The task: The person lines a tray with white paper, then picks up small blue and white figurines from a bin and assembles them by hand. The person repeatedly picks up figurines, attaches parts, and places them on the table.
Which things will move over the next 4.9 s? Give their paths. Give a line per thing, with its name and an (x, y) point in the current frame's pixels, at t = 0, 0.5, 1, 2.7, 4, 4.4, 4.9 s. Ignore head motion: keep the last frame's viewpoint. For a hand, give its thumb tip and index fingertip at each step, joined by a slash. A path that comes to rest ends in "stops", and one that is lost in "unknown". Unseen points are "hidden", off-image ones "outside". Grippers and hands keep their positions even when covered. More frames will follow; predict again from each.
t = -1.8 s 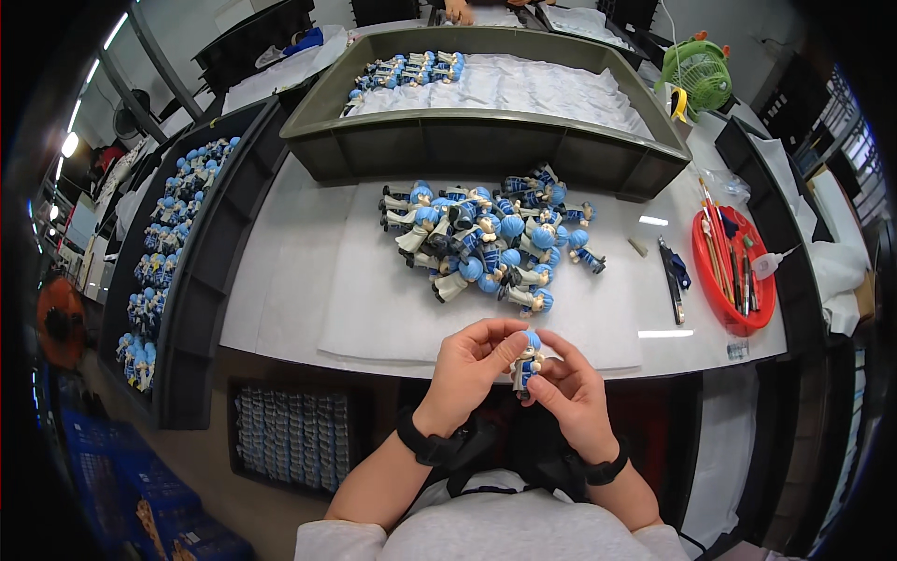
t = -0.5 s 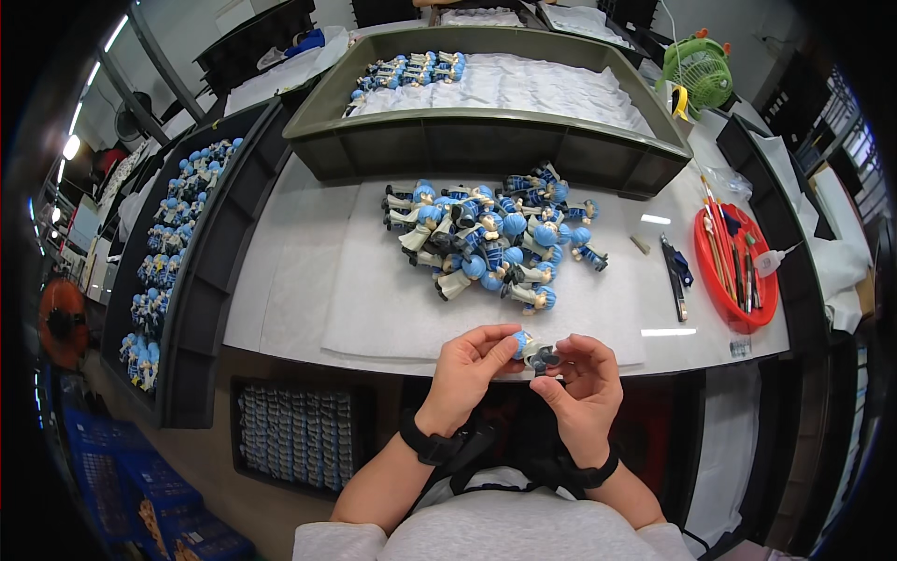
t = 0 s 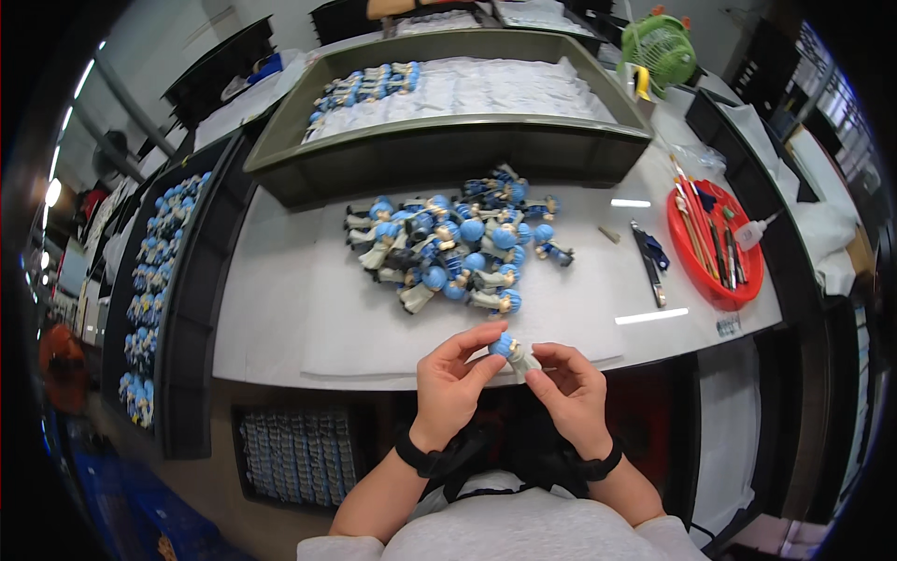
blue-haired figurine: (514, 355) (744, 357) hidden hidden hidden hidden hidden
blue-haired figurine: hidden hidden hidden (423, 223) (492, 367) (498, 372) (587, 375)
left hand: (499, 362)/(497, 331) (497, 345)/(501, 325) (491, 347)/(491, 329) (435, 242)/(426, 224) (470, 355)/(479, 335) (475, 356)/(487, 341) (529, 381)/(535, 352)
right hand: (525, 379)/(531, 350) (742, 371)/(745, 362) (683, 370)/(684, 366) (517, 387)/(514, 368) (492, 410)/(527, 352) (497, 410)/(530, 357) (606, 388)/(609, 363)

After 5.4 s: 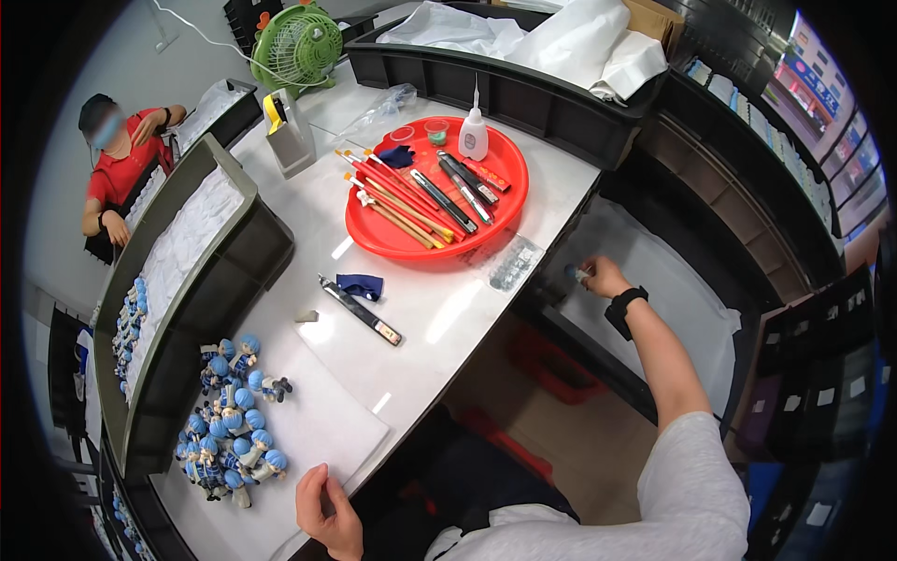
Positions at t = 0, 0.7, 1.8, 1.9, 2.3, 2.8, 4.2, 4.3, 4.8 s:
blue-haired figurine: hidden hidden (296, 501) (303, 505) (308, 504) (317, 505) hidden hidden hidden
left hand: (327, 482)/(323, 470) (347, 470)/(339, 460) (276, 508)/(268, 478) (280, 509)/(277, 482) (291, 510)/(288, 485) (301, 505)/(305, 481) (339, 486)/(326, 473) (346, 482)/(331, 471) (278, 489)/(262, 474)
right hand: (583, 280)/(582, 269) (586, 261)/(582, 249) (316, 504)/(305, 490) (319, 505)/(310, 495) (338, 528)/(312, 486) (333, 534)/(308, 489) (573, 267)/(575, 259) (572, 266)/(574, 261) (593, 251)/(593, 240)

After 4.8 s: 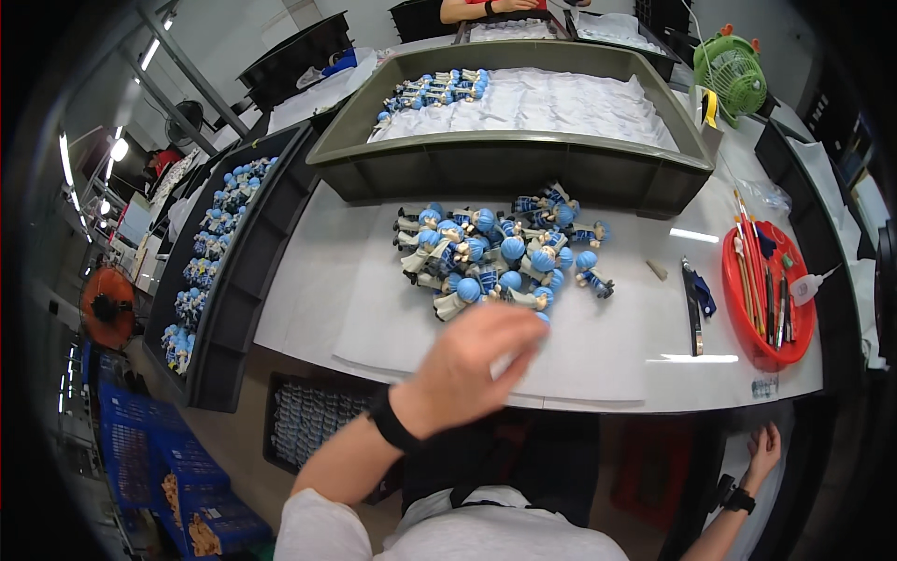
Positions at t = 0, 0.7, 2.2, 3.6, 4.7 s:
blue-haired figurine: hidden (449, 223) (524, 390) hidden hidden
left hand: (527, 345)/(544, 325) (469, 243)/(468, 211) (507, 388)/(510, 357) (562, 391)/(574, 374) (569, 209)/(576, 211)
right hand: (764, 429)/(768, 423) (594, 413)/(596, 397) (545, 415)/(549, 391) (741, 428)/(740, 428) (670, 438)/(675, 426)

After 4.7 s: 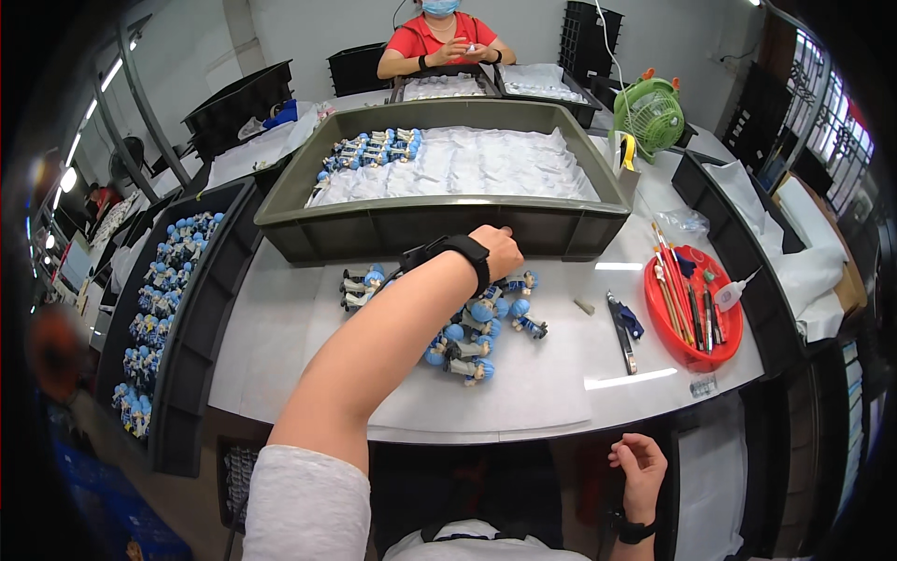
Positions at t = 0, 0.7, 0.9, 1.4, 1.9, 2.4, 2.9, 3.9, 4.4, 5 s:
blue-haired figurine: hidden (472, 261) (474, 295) (476, 412) (481, 412) (492, 421) (529, 428) hidden hidden hidden
blue-haired figurine: hidden hidden hidden (487, 276) (487, 276) (487, 276) (487, 276) (487, 276) (487, 276) (500, 259)
left hand: (501, 262)/(507, 263) (458, 260)/(474, 248) (469, 311)/(483, 272) (463, 408)/(468, 375) (463, 406)/(471, 383) (475, 412)/(484, 392) (518, 435)/(521, 402) (518, 420)/(527, 405) (550, 412)/(569, 397) (501, 267)/(513, 251)
right hand: (622, 447)/(625, 437) (604, 441)/(606, 429) (574, 435)/(575, 422) (513, 424)/(484, 419) (494, 441)/(515, 410) (487, 451)/(516, 413) (543, 445)/(545, 423) (697, 424)/(699, 422) (719, 418)/(723, 413) (673, 441)/(675, 432)

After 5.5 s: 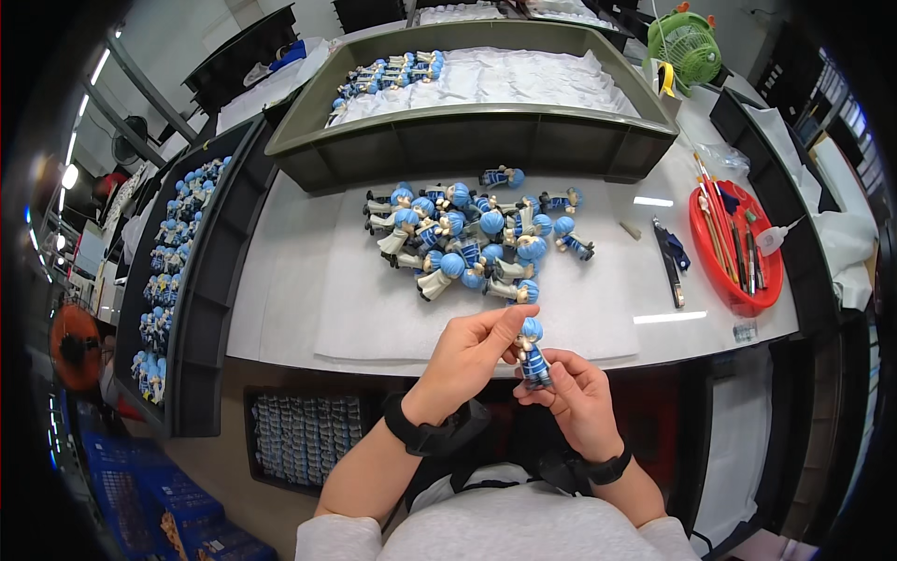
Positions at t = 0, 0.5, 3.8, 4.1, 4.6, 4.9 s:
blue-haired figurine: (502, 178) (502, 178) (502, 178) (498, 178) (542, 181) (564, 223)
left hand: (525, 327)/(536, 315) (508, 341)/(520, 320) (550, 381)/(561, 357) (557, 381)/(567, 360) (557, 382)/(565, 362) (524, 367)/(521, 327)
right hand: (554, 367)/(533, 349) (556, 370)/(540, 352) (581, 209)/(565, 178) (520, 192)/(496, 175) (560, 186)/(536, 157) (579, 239)/(567, 183)

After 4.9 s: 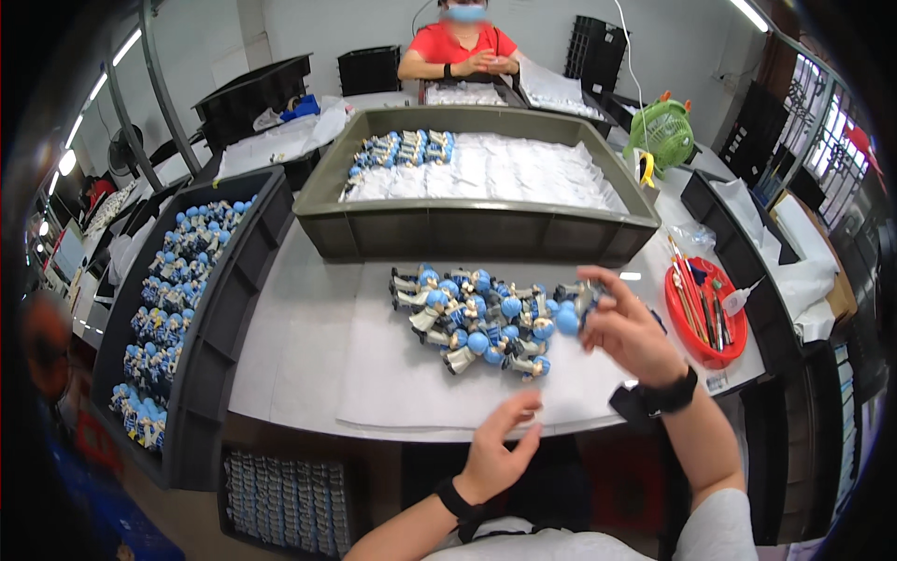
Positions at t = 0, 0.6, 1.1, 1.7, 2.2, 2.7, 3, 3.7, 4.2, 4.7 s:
blue-haired figurine: (579, 309) (510, 410) (510, 413) (518, 415) (548, 408) stops
black utility knife: hidden (648, 333) (648, 333) (648, 333) (649, 334) (620, 362) (584, 391) (571, 407) stops
left hand: (539, 428)/(537, 395) (497, 395)/(500, 378) (495, 399)/(499, 384) (508, 404)/(512, 384) (542, 400)/(544, 380) (544, 401)/(540, 384) (546, 403)/(536, 392) (550, 414)/(537, 402) (552, 417)/(539, 405) (551, 423)/(538, 404)
right hand: (590, 321)/(578, 274) (542, 410)/(505, 412) (543, 413)/(507, 415) (614, 379)/(611, 363) (649, 344)/(653, 327) (625, 375)/(611, 360) (584, 402)/(583, 383) (569, 411)/(579, 408) stops

